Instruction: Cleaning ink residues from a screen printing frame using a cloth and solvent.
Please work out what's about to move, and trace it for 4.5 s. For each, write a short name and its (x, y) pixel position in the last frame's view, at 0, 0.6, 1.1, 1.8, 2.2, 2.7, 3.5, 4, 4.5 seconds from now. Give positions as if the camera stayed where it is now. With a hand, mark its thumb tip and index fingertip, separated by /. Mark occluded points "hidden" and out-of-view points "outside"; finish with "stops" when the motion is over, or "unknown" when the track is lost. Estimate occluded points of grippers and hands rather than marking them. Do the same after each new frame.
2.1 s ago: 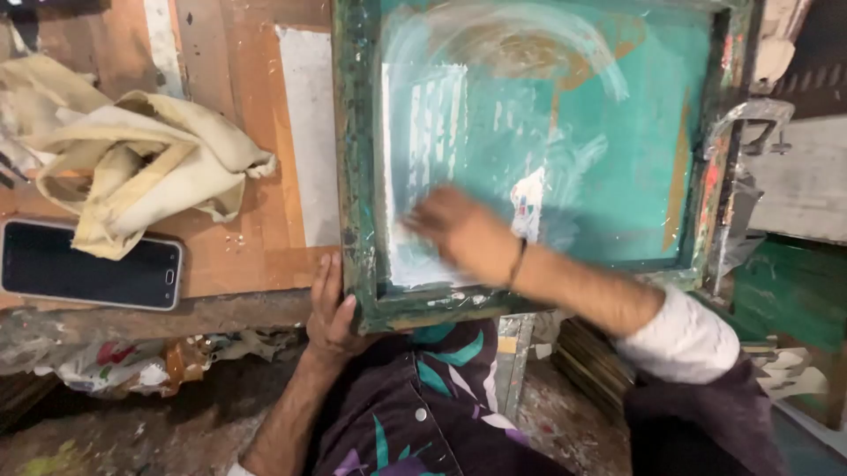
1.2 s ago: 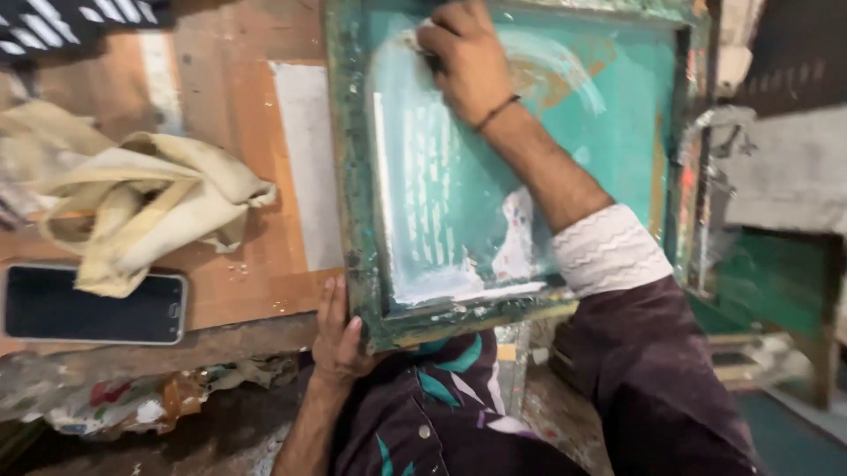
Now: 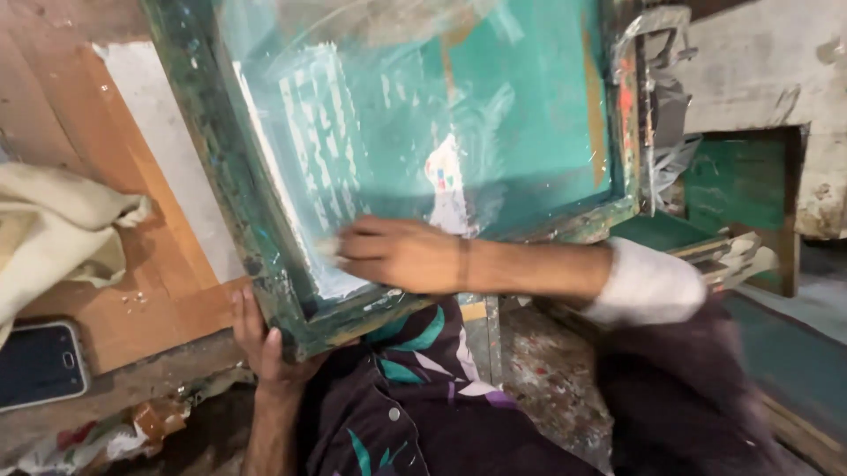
small ink-stained cloth wad: (330, 247) (479, 76) (433, 156) (456, 178) (434, 212) (426, 198) (443, 206) (430, 201) (429, 199)
right hand: (364, 264)/(341, 261) (498, 86)/(491, 82) (463, 153)/(437, 151) (472, 192)/(451, 184) (459, 223)/(439, 211) (463, 212)/(435, 202) (486, 218)/(448, 205) (466, 214)/(439, 204) (466, 208)/(431, 193)

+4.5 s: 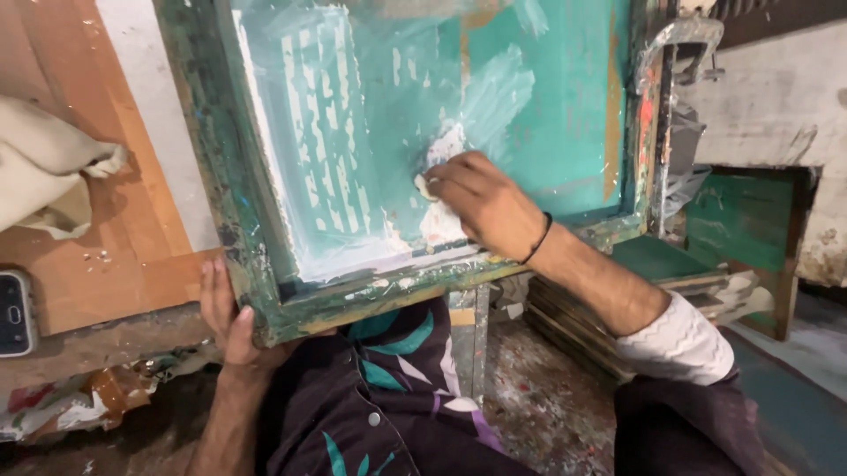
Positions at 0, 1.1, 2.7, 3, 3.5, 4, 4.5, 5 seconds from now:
small ink-stained cloth wad: (426, 185) (452, 184) (426, 137) (423, 145) (431, 151) (434, 150) (436, 156) (459, 175)
left hand: (335, 328)/(247, 305) (336, 322)/(246, 303) (210, 253)/(161, 219) (216, 247)/(180, 220) (228, 255)/(198, 224) (215, 248)/(195, 223) (323, 316)/(240, 292) (328, 317)/(244, 296)
right hand: (464, 199)/(430, 178) (490, 206)/(458, 184) (443, 177)/(425, 157) (448, 182)/(428, 159) (457, 183)/(439, 159) (464, 190)/(446, 165) (461, 192)/(439, 165) (486, 195)/(468, 176)

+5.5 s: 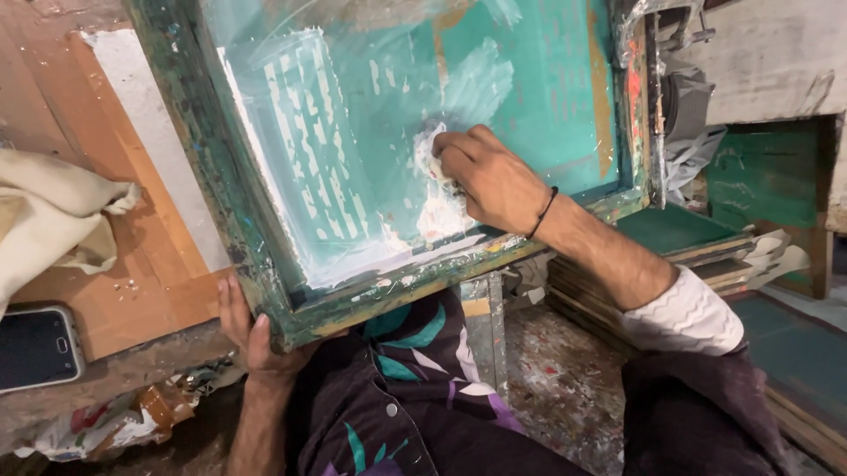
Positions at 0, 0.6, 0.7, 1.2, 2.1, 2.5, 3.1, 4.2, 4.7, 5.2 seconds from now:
small ink-stained cloth wad: (441, 165) (462, 179) (475, 166) (438, 173) (442, 179) (431, 179) (475, 176) stops
left hand: (346, 325)/(264, 314) (349, 330)/(264, 316) (349, 329)/(266, 316) (348, 326)/(263, 312) (348, 328)/(264, 315) (348, 326)/(266, 313) (351, 328)/(265, 316) (324, 303)/(272, 305) (351, 324)/(269, 317) (351, 329)/(266, 315)
right hand: (474, 191)/(450, 172) (489, 189)/(474, 180) (493, 176)/(483, 171) (465, 183)/(446, 169) (469, 194)/(457, 183) (457, 191)/(447, 183) (488, 192)/(483, 180) (306, 319)/(260, 306) outside (317, 278)/(288, 257)

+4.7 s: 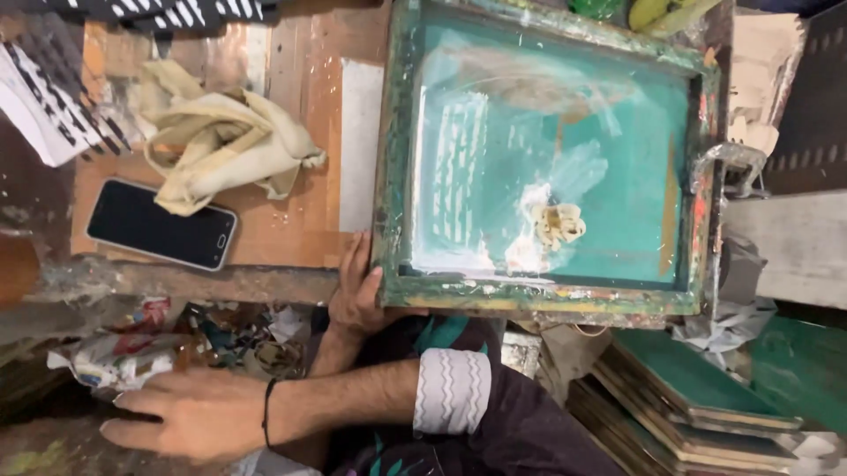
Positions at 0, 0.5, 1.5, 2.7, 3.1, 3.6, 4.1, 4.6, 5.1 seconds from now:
small ink-stained cloth wad: (560, 225) (560, 225) (530, 222) (527, 229) (521, 228) (532, 220) (514, 218) (525, 209) (514, 215)
right hand: (164, 449)/(115, 426) (426, 251)/(417, 223) (526, 247)/(521, 228) (538, 267)/(520, 247) (528, 262)/(517, 248) (534, 246)/(527, 239) (527, 266)/(515, 249) (526, 240)/(523, 225) (526, 248)/(516, 234)

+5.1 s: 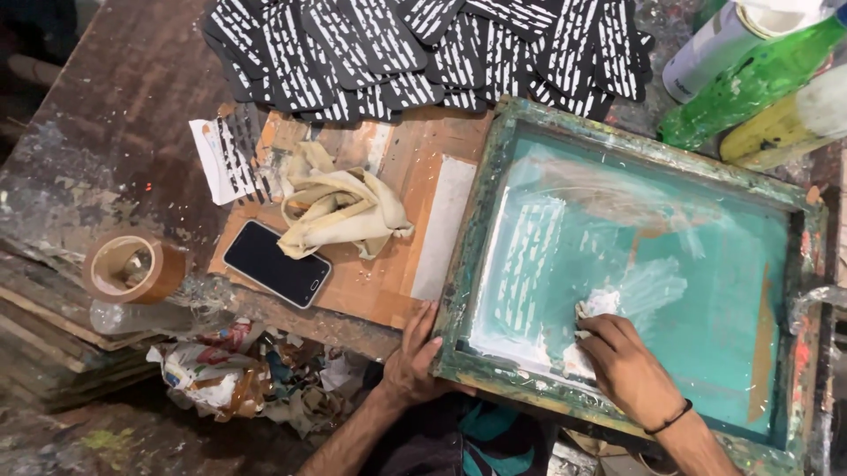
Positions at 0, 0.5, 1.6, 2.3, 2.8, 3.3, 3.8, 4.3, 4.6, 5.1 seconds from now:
small ink-stained cloth wad: (582, 321) (627, 321) (596, 337) (570, 349) (571, 342) (599, 329) (629, 306) (624, 265) (647, 268) (529, 348)
right hand: (590, 358)/(582, 341) (629, 351)/(629, 335) (597, 369)/(590, 355) (572, 377)/(568, 366) (577, 367)/(570, 356) (631, 370)/(607, 343) (630, 344)/(619, 329) (622, 306)/(604, 290) (629, 314)/(614, 299) (578, 350)/(546, 332)

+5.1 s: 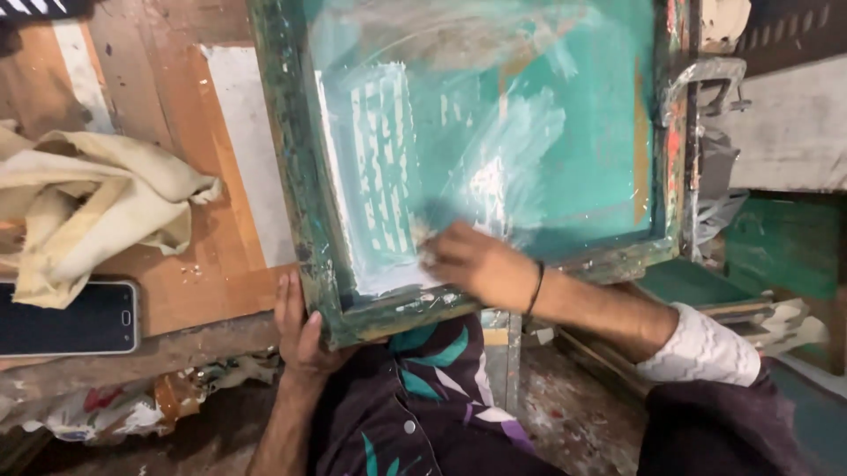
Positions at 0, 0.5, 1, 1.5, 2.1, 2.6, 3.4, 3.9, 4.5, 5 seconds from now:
small ink-stained cloth wad: (425, 242) (442, 49) (380, 100) (371, 133) (395, 143) (398, 118) (412, 133) (407, 124) (428, 92) (368, 53)
right hand: (473, 221)/(436, 218) (443, 93)/(427, 78) (398, 130)/(374, 110) (403, 139)/(367, 116) (424, 138)/(393, 115) (411, 143)/(385, 123) (427, 132)/(408, 112) (427, 163)/(397, 140) (444, 123)/(420, 98) (382, 88)/(354, 72)

